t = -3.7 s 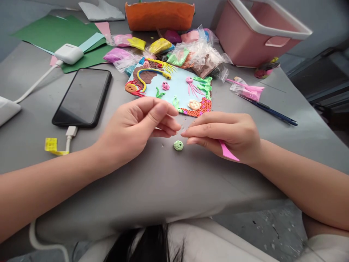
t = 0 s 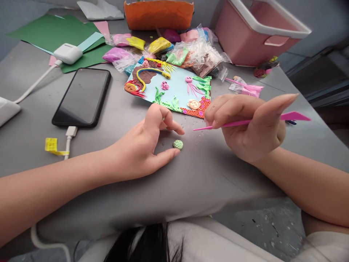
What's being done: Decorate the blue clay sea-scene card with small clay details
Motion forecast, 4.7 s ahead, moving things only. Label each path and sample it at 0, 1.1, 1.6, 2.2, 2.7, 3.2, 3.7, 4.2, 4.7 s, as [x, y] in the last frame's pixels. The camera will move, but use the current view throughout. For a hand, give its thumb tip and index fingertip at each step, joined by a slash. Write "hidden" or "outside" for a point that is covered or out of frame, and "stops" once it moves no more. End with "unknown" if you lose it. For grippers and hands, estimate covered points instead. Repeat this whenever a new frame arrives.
pink plastic sculpting tool: [248, 122] [205, 136] [214, 138] stops
clear bag of light green clay: [178, 56] [178, 56] [181, 55] outside [157, 73] [163, 108] [182, 87] [180, 95] [173, 128]
left hand: [179, 151]/[166, 131] [207, 130]/[183, 117] [183, 48]/[174, 45] [179, 5]/outside [186, 66]/[162, 74] [180, 108]/[167, 108] [169, 95]/[153, 108] [182, 118]/[165, 136] [193, 145]/[194, 109]
right hand: [290, 99]/[215, 133] [208, 131]/[199, 133] [196, 113]/[195, 119] [252, 40]/[262, 28] unknown

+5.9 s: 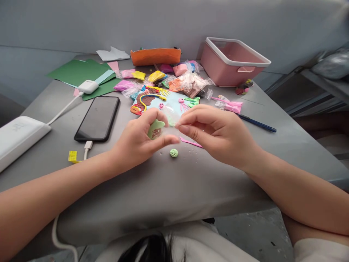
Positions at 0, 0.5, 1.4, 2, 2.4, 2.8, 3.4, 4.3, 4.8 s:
small light green clay ball: [174, 153] [174, 153] [174, 153] [174, 153] [174, 153] [174, 153] [174, 146] [165, 126] hidden
pink plastic sculpting tool: [194, 143] [194, 143] [194, 143] [194, 143] [194, 143] [194, 143] [194, 143] outside hidden
clear bag of light green clay: [164, 124] [179, 134] [177, 141] [173, 152] [175, 145] [181, 76] [171, 82] stops
left hand: [183, 138]/[162, 131] [173, 124]/[168, 126] [174, 128]/[169, 132] [178, 134]/[173, 139] [179, 128]/[168, 133] [170, 131]/[162, 129] [175, 150]/[177, 135] [168, 125]/[169, 121] [139, 93]/[138, 92]
right hand: [178, 129]/[177, 136] [185, 116]/[196, 101] [175, 129]/[183, 127] [174, 136]/[180, 139] [175, 128]/[179, 131] [180, 66]/[187, 74] [178, 100]/[175, 99] [269, 7]/[260, 8] unknown

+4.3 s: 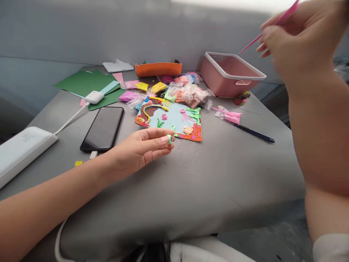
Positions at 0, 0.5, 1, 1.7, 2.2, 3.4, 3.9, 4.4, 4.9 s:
small light green clay ball: [170, 139] hidden hidden [173, 139] [175, 146] [178, 152] [179, 154] [176, 147] [174, 142]
pink plastic sculpting tool: [268, 30] hidden hidden [202, 119] [198, 131] [197, 135] [199, 133] [216, 117] [224, 116]
blue clay sea-scene card: [170, 119] [170, 118] [173, 121] [180, 127] [180, 127] [180, 127] [180, 127] [183, 130] [183, 128]
left hand: [172, 138]/[173, 134] [145, 107]/[143, 105] [154, 118]/[149, 121] [173, 134]/[177, 134] [180, 144]/[178, 140] [182, 150]/[181, 146] [183, 151]/[182, 148] [180, 146]/[176, 149] [174, 144]/[177, 145]

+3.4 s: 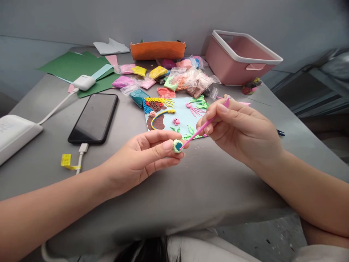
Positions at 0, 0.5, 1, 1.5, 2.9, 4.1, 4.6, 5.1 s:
small light green clay ball: [178, 146] [179, 148] [175, 140] [172, 134] [173, 139] stops
pink plastic sculpting tool: [206, 124] [207, 122] [224, 100] [228, 99] [223, 101] hidden hidden hidden
blue clay sea-scene card: [178, 118] [178, 118] [184, 120] [185, 119] [183, 120] [181, 118] stops
left hand: [182, 143]/[181, 139] [184, 145]/[182, 141] [180, 139]/[176, 142] [174, 137]/[177, 138] [174, 142]/[178, 132] [165, 141]/[171, 129] [164, 140]/[171, 132] [162, 137]/[171, 135]
right hand: [214, 101]/[208, 118] [214, 100]/[210, 116] [236, 80]/[233, 95] [239, 80]/[236, 93] [241, 77]/[230, 101] [172, 144]/[168, 136] [175, 136]/[172, 132] [179, 142]/[178, 139]

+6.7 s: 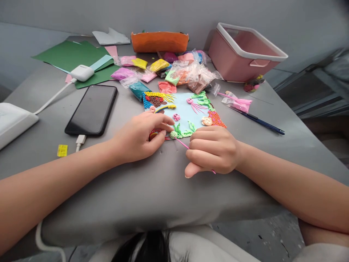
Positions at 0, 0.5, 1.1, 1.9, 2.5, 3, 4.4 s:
pink plastic sculpting tool: [187, 147] [190, 149] [211, 86] [176, 102] [201, 100] [207, 128] [206, 129]
left hand: [163, 134]/[172, 130] [164, 134]/[172, 130] [169, 139]/[168, 127] [164, 135]/[168, 128] stops
right hand: [181, 178]/[196, 159] [190, 181]/[199, 165] [214, 79]/[203, 88] [167, 106]/[177, 102] [183, 116]/[188, 110] [189, 131]/[189, 133] [187, 133]/[185, 135]

